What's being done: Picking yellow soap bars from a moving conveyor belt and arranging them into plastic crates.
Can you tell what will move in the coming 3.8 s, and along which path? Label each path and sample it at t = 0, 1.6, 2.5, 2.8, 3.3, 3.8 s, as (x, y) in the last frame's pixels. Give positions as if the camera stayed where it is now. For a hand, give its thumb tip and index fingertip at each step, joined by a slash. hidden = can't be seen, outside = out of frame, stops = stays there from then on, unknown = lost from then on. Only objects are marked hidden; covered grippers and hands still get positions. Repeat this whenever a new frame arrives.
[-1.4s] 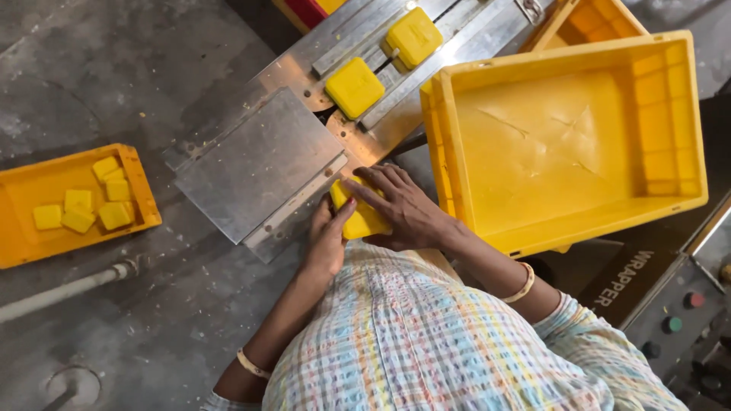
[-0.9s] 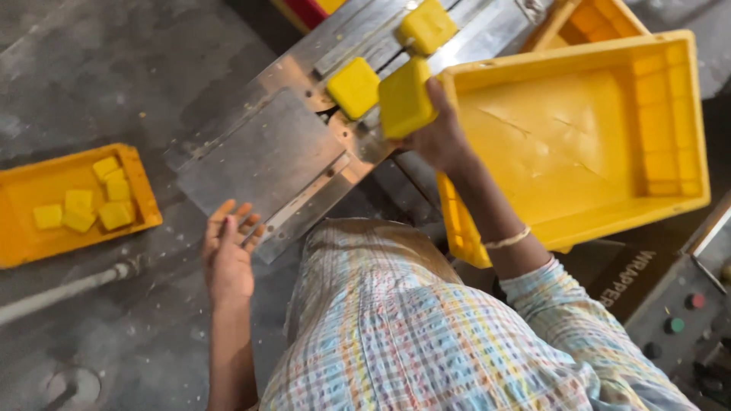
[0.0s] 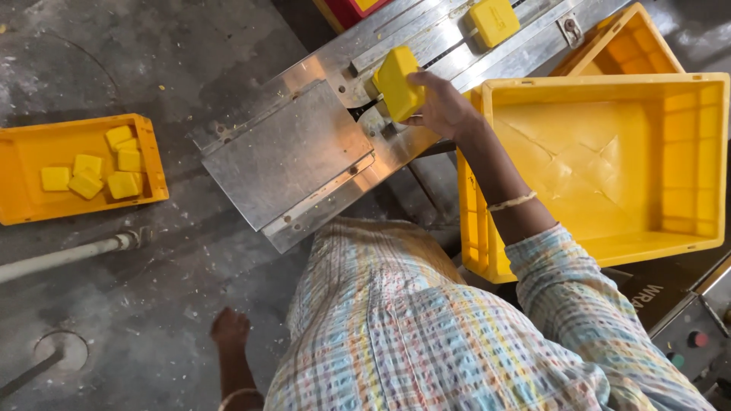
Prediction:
large yellow plastic crate: (594, 171) (619, 155) (97, 56) outside outside hidden
left hand: (224, 302)/(228, 299) (494, 202)/(487, 183) (28, 154)/(47, 124) (3, 147)/(15, 139) (10, 172)/(11, 167) unknown
right hand: (414, 75)/(399, 70) (639, 220)/(686, 241) (378, 266)/(377, 259) (339, 286)/(343, 280) (318, 303)/(320, 299) (235, 253)/(239, 250)

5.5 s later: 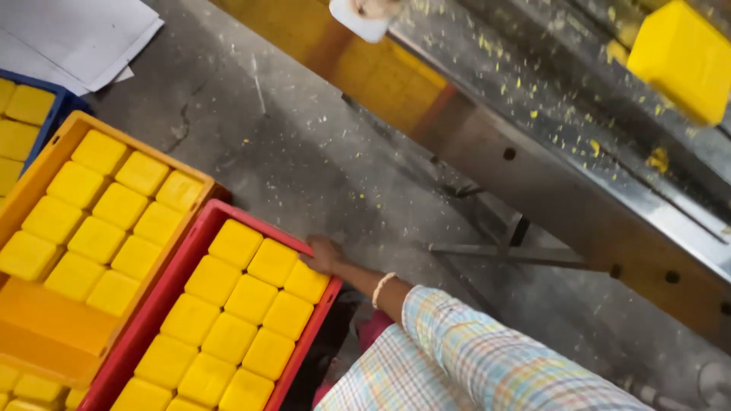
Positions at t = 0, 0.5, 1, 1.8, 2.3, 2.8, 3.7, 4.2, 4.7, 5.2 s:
red crate of soap bars: (217, 331) (244, 408) outside outside outside outside outside outside outside outside
yellow soap bar: (235, 243) (235, 243) (235, 243) (235, 243) (235, 243) outside outside outside stops
yellow soap bar: (190, 320) (190, 320) (190, 320) (190, 320) (190, 320) (190, 320) (190, 320) (190, 320) (190, 320) outside
right hand: (298, 257)/(307, 243) (369, 325)/(374, 306) outside outside outside outside outside outside outside outside

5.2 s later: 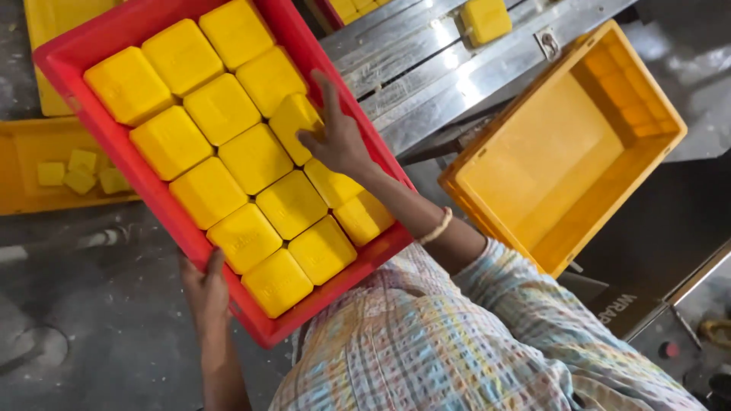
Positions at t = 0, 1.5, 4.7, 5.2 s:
empty orange plastic crate: (565, 154) (565, 154) (263, 28) outside
red crate of soap bars: (246, 158) (262, 155) hidden (244, 157)
yellow soap bar: (297, 126) (451, 36) hidden hidden
left hand: (221, 249)/(198, 226) (244, 218)/(193, 208) unknown
right hand: (303, 132)/(326, 65) (337, 172)/(323, 136) outside outside

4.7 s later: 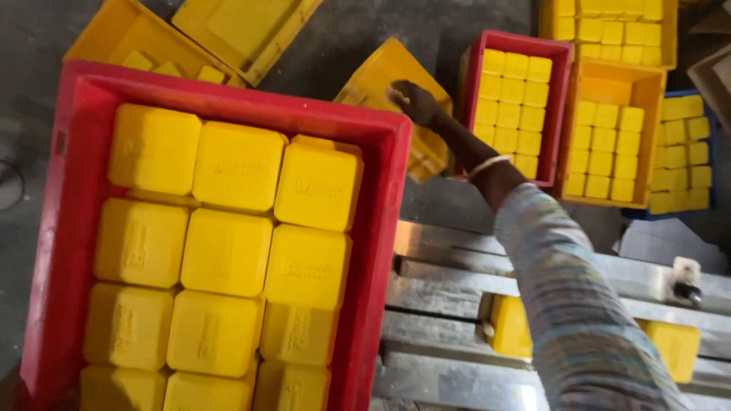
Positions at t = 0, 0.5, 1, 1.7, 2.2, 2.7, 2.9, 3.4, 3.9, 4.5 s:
empty orange plastic crate: (394, 108) (409, 88) stops
red crate of soap bars: hidden (219, 290) (394, 335) outside stops
yellow soap bar: (306, 266) (306, 266) (306, 266) (306, 266) (306, 266) outside outside (572, 287) (569, 278) (569, 278)
yellow soap bar: (208, 394) (208, 394) (208, 394) (208, 394) (208, 394) (208, 394) (208, 394) outside outside outside
right hand: (392, 99)/(395, 82) (350, 113)/(346, 86) outside outside outside outside outside (596, 308)/(608, 291) (596, 318)/(632, 304) outside/(486, 397)

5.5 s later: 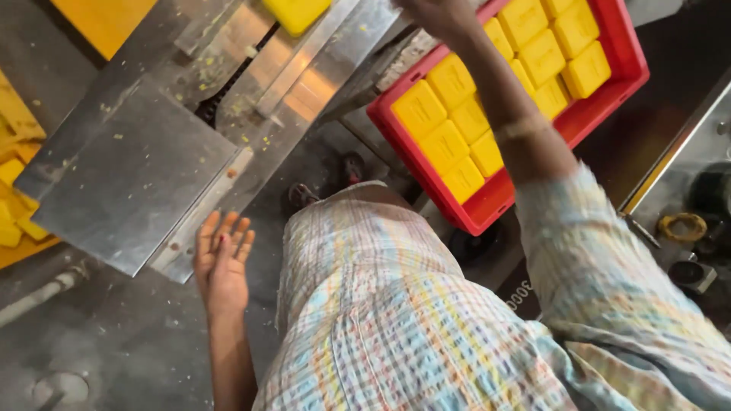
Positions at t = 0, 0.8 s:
left hand: (224, 236)/(211, 214) (386, 156)/(374, 143)

